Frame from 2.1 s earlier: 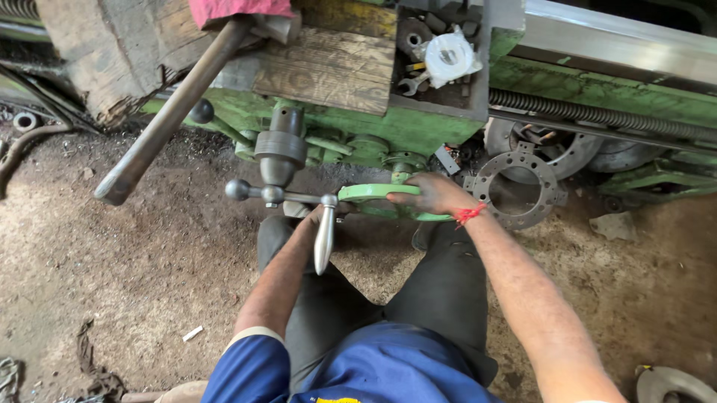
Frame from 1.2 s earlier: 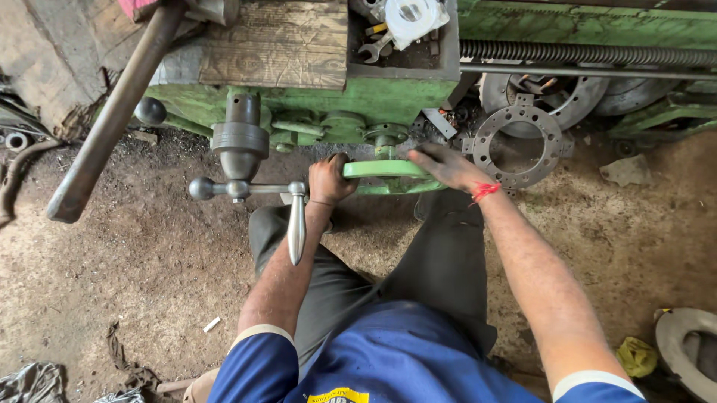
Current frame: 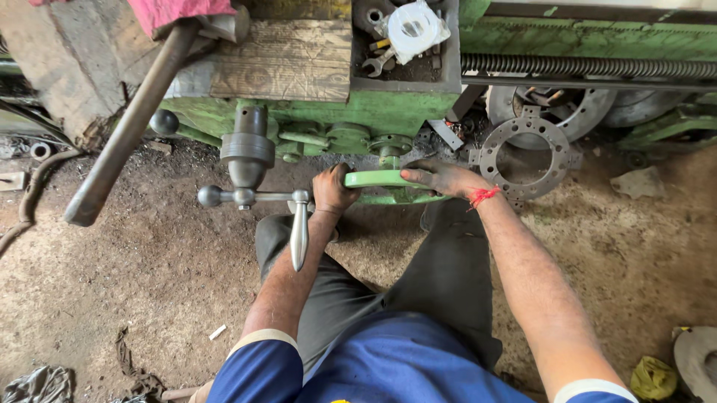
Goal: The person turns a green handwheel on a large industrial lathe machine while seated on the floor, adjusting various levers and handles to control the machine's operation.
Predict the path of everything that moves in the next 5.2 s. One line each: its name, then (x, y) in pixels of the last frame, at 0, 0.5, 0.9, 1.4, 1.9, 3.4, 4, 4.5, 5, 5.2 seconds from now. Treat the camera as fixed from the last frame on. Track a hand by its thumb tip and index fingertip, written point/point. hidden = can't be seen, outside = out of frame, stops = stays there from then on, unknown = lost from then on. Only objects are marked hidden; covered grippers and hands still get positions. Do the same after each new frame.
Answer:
left hand: (357, 176)/(348, 175) (359, 177)/(349, 174) (359, 177)/(348, 175) (357, 177)/(349, 171) (357, 176)/(347, 170) (339, 173)/(332, 181) (368, 179)/(359, 163) stops
right hand: (403, 175)/(408, 174) (402, 173)/(406, 175) (404, 174)/(411, 168) (400, 172)/(407, 171) (400, 171)/(406, 165) (385, 170)/(398, 163) stops

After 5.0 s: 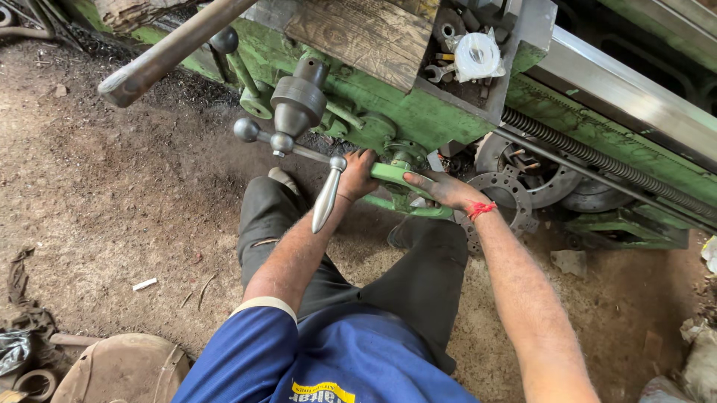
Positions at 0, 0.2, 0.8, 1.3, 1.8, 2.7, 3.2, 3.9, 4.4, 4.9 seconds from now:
right hand: (407, 176)/(414, 179) (407, 176)/(416, 178) (406, 177)/(419, 179) (404, 177)/(415, 180) (400, 179)/(411, 189) (398, 179)/(406, 191) (397, 179)/(410, 195) stops

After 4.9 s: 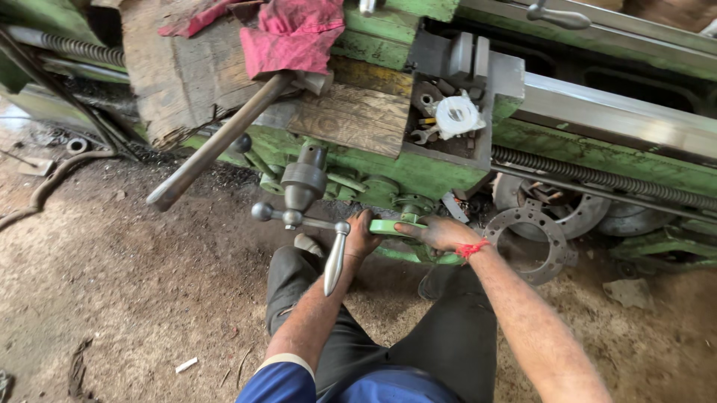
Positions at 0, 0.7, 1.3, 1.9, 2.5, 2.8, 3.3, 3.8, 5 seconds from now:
right hand: (396, 228)/(421, 242) (395, 230)/(421, 246) (393, 230)/(425, 247) (389, 231)/(424, 247) (388, 232)/(422, 245) (388, 231)/(424, 247) (385, 232)/(416, 232) (386, 231)/(417, 231) (383, 231)/(410, 219)

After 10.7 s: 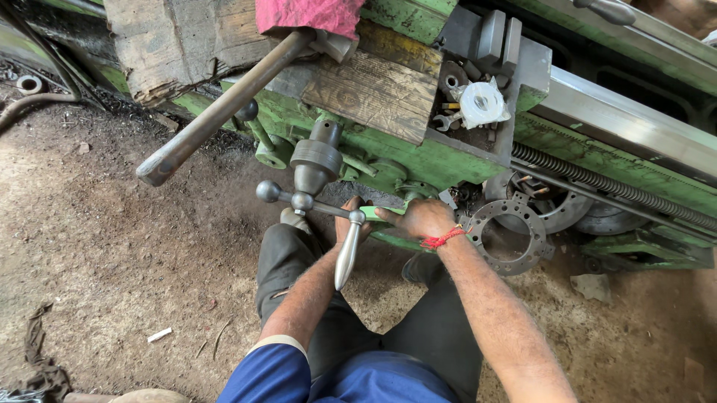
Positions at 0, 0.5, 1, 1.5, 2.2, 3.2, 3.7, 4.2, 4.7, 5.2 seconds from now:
left hand: (374, 207)/(362, 210) (365, 213)/(358, 207) (376, 219)/(372, 206) (373, 209)/(364, 210) (372, 215)/(364, 208) (380, 222)/(374, 206) stops
right hand: (377, 216)/(416, 216) (376, 213)/(415, 217) (372, 213)/(403, 213) (408, 231)/(406, 213) (408, 231)/(412, 219) (404, 232)/(409, 220) (404, 233)/(410, 221) (402, 232)/(411, 221) stops

